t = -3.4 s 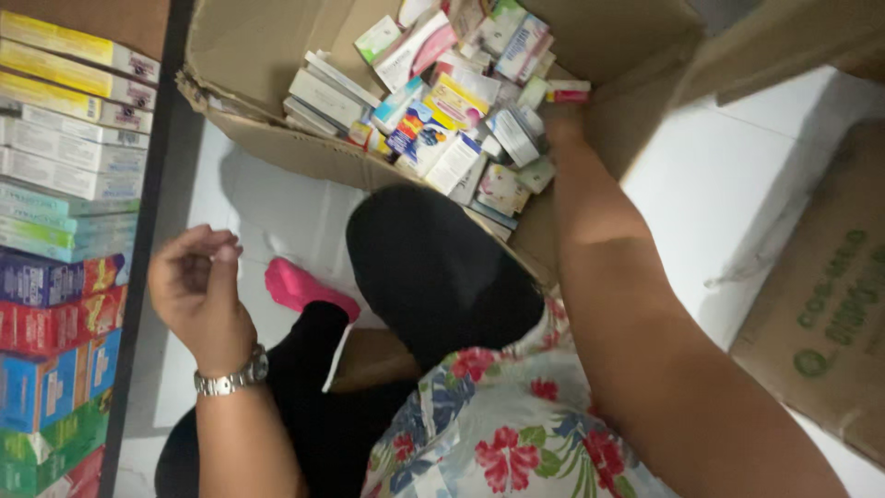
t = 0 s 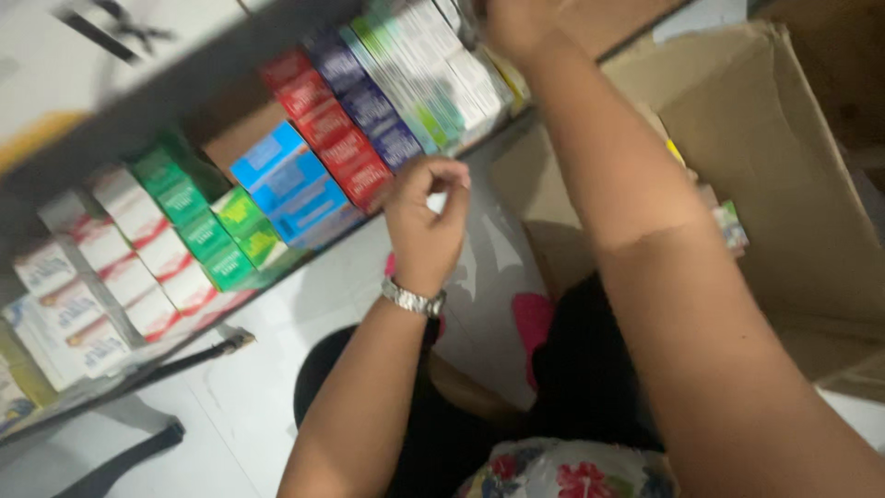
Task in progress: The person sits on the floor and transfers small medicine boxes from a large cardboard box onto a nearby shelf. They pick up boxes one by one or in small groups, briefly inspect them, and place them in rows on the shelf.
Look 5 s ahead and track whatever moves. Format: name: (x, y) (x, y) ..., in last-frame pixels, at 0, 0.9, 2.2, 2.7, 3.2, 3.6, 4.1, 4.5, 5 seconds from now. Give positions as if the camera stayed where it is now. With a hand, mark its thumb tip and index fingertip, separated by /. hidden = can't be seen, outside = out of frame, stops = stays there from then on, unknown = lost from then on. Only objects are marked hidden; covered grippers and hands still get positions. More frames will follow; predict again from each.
large open cardboard box: (691, 221) (691, 221) (691, 221) (605, 240) (586, 228) (565, 229) (574, 233) (569, 228) (596, 207)
left hand: (462, 179)/(459, 173) (462, 174)/(460, 167) (522, 204)/(514, 183) (543, 266)/(579, 250) (553, 296)/(578, 259) (551, 298)/(549, 265) (544, 288)/(542, 265) (515, 294)/(508, 258) (508, 295)/(499, 274)
right hand: (480, 23)/(482, 11) outside (537, 171)/(559, 141) (653, 362)/(682, 361) (641, 359)/(671, 367) (639, 342)/(680, 328) (780, 430)/(784, 421) (679, 374)/(701, 355) (641, 310)/(637, 295)

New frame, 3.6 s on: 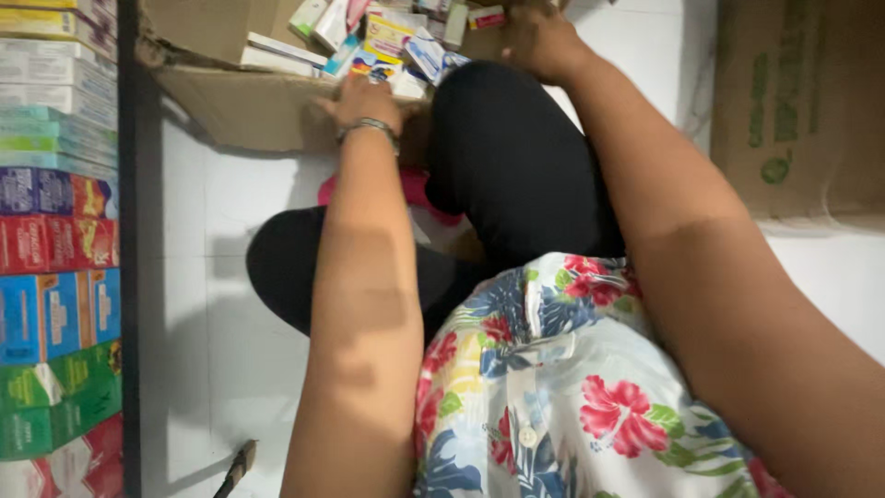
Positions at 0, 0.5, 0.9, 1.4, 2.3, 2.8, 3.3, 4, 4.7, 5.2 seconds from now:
large open cardboard box: (359, 55) (358, 52) (353, 49) outside (366, 5) outside outside (355, 16) outside outside
dark blue and orange medicine box: (375, 65) (375, 65) (375, 65) (375, 65) (375, 65) (375, 65) (375, 65) (375, 65) (375, 65) (398, 47)
left hand: (414, 114)/(386, 95) (395, 112)/(375, 100) (386, 143)/(353, 129) (382, 151)/(361, 147) (355, 148)/(357, 145) (383, 128)/(382, 115) (433, 88)/(415, 79) (409, 118)/(399, 116) (434, 69)/(431, 63) (462, 105)/(464, 102)
right hand: (506, 61)/(516, 11) outside (548, 41)/(550, 8) (494, 42)/(484, 39) (499, 64)/outside (518, 54)/(528, 17) (672, 118)/(678, 106) outside outside outside

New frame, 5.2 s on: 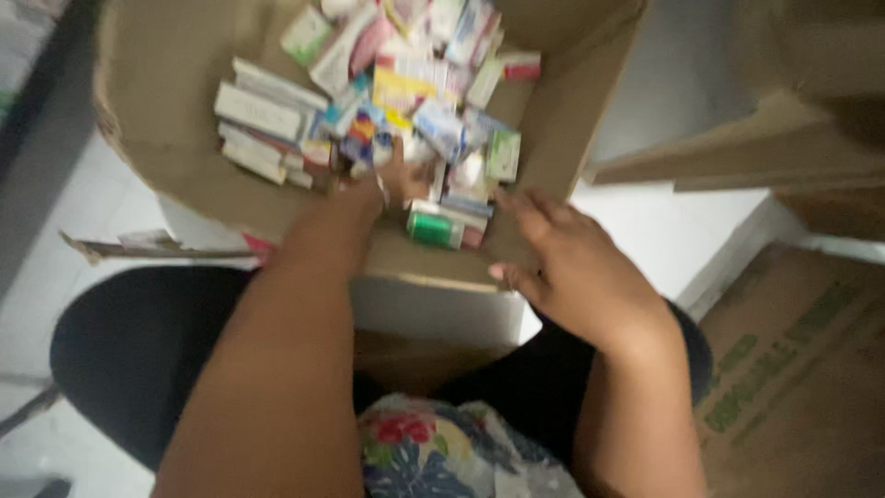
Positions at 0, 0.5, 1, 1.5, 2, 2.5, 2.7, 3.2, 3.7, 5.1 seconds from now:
yellow and red raspberry medicine box: (340, 198) (340, 198) (340, 198) (345, 193) (348, 189) (297, 296) (234, 312) (185, 295) (163, 328) outside
yellow and red raspberry medicine box: (317, 154) (317, 154) (317, 154) (317, 154) (348, 169) (211, 375) (132, 386) (80, 357) (105, 369) outside
dark blue and orange medicine box: (365, 136) hidden hidden hidden hidden (203, 34) stops
left hand: (421, 201)/(427, 196) (379, 165)/(398, 142) (362, 139)/(369, 113) (349, 195)/(360, 185) (338, 174)/(346, 150) (323, 243)/(324, 187) (290, 239)/(275, 166) (240, 137)/(262, 129) (279, 201)/(278, 147) outside
right hand: (496, 270)/(502, 188) (497, 287)/(509, 207) (499, 289)/(504, 213) (498, 279)/(507, 202) (486, 277)/(495, 200) (365, 281)/(329, 170) (313, 244)/(308, 161) (282, 253)/(256, 160) (287, 241)/(274, 153) outside

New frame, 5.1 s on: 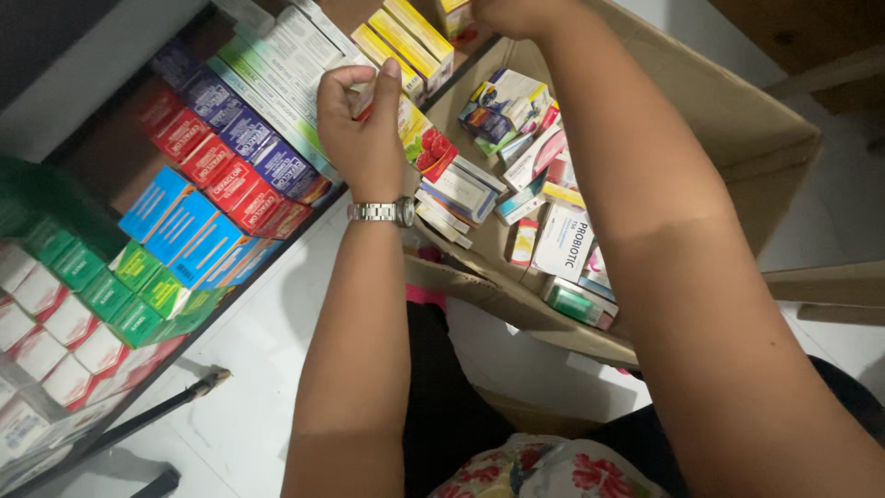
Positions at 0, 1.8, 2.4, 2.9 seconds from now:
left hand: (390, 68)/(374, 85) (426, 97)/(356, 61) (494, 118)/(470, 128) (514, 131)/(506, 123)

